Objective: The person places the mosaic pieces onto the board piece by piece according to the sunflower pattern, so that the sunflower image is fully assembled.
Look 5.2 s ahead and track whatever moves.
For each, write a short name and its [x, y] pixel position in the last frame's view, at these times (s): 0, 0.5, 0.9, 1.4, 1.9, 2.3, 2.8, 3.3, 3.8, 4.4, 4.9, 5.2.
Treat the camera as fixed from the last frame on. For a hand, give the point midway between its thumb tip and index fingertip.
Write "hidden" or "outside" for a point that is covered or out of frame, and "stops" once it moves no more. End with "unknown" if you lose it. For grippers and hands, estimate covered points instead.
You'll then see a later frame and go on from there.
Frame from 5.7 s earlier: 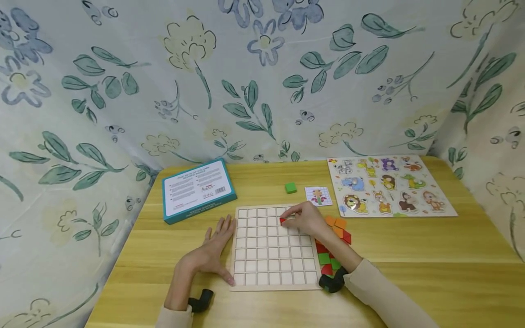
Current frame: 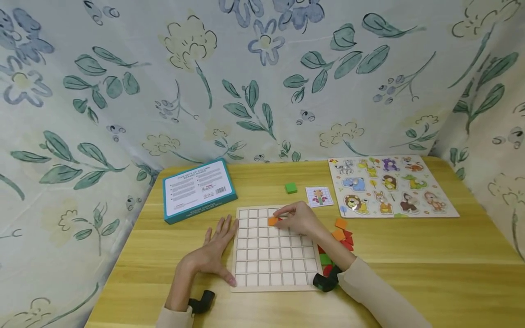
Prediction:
red triangle tile: [348, 234] [348, 234] [348, 234] [348, 234] [347, 236] [349, 235] [350, 237] [345, 233] [310, 221] [264, 221] stops
right hand: [280, 222] [324, 225] [342, 231] [351, 237] [348, 237] [348, 238] [354, 240] [349, 236] [313, 224] [267, 224] stops

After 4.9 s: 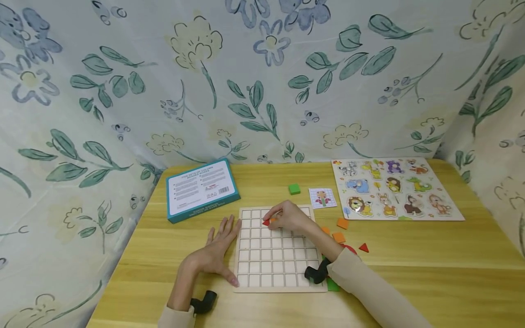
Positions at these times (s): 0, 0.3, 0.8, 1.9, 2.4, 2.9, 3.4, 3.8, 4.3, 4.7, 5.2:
orange square tile: [343, 223] [343, 223] [343, 223] [339, 224] [338, 224] [336, 224] [293, 227] [289, 232] stops
right hand: [269, 226] [270, 225] [288, 219] [344, 226] [342, 226] [341, 225] [300, 230] [293, 233] [290, 233] [316, 222] [332, 230]

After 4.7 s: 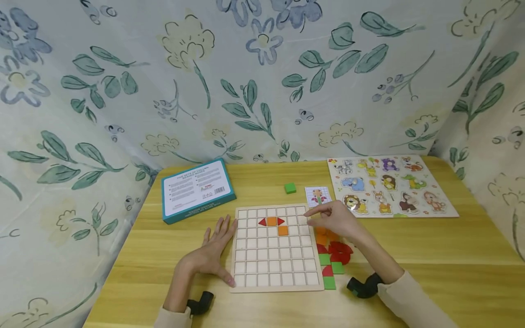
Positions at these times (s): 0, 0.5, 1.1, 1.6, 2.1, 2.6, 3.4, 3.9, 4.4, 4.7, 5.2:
orange round tile: [321, 231] [321, 231] [320, 226] [318, 225] [309, 225] [279, 230] [273, 232] stops
right hand: [311, 221] [328, 229] [324, 226] [322, 228] [311, 226] [282, 233] [276, 234] [275, 234] [301, 227] [328, 230] [332, 231]

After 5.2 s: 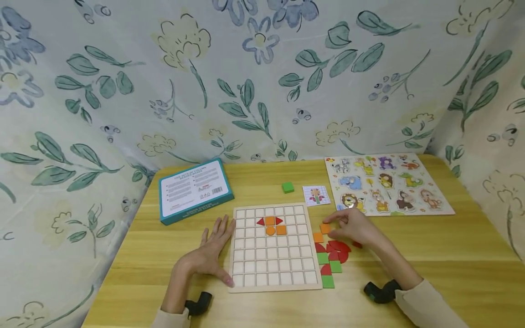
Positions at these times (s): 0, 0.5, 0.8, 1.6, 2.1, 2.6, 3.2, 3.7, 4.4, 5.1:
orange square tile: [326, 229] [321, 225] [289, 227] [261, 231] stops
right hand: [330, 230] [326, 227] [295, 229] [265, 233] [264, 233] [285, 228] [345, 234] [360, 244] [354, 240] [352, 239]

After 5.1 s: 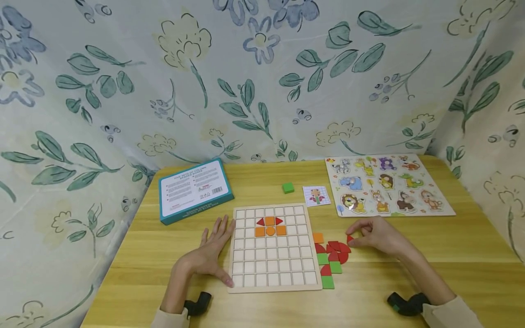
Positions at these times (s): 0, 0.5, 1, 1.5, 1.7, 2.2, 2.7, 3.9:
red triangle tile: [349, 239] [322, 234] [284, 238] stops
right hand: [352, 240] [324, 236] [287, 242] [284, 243] [283, 243] [283, 242] [298, 231] [326, 237]

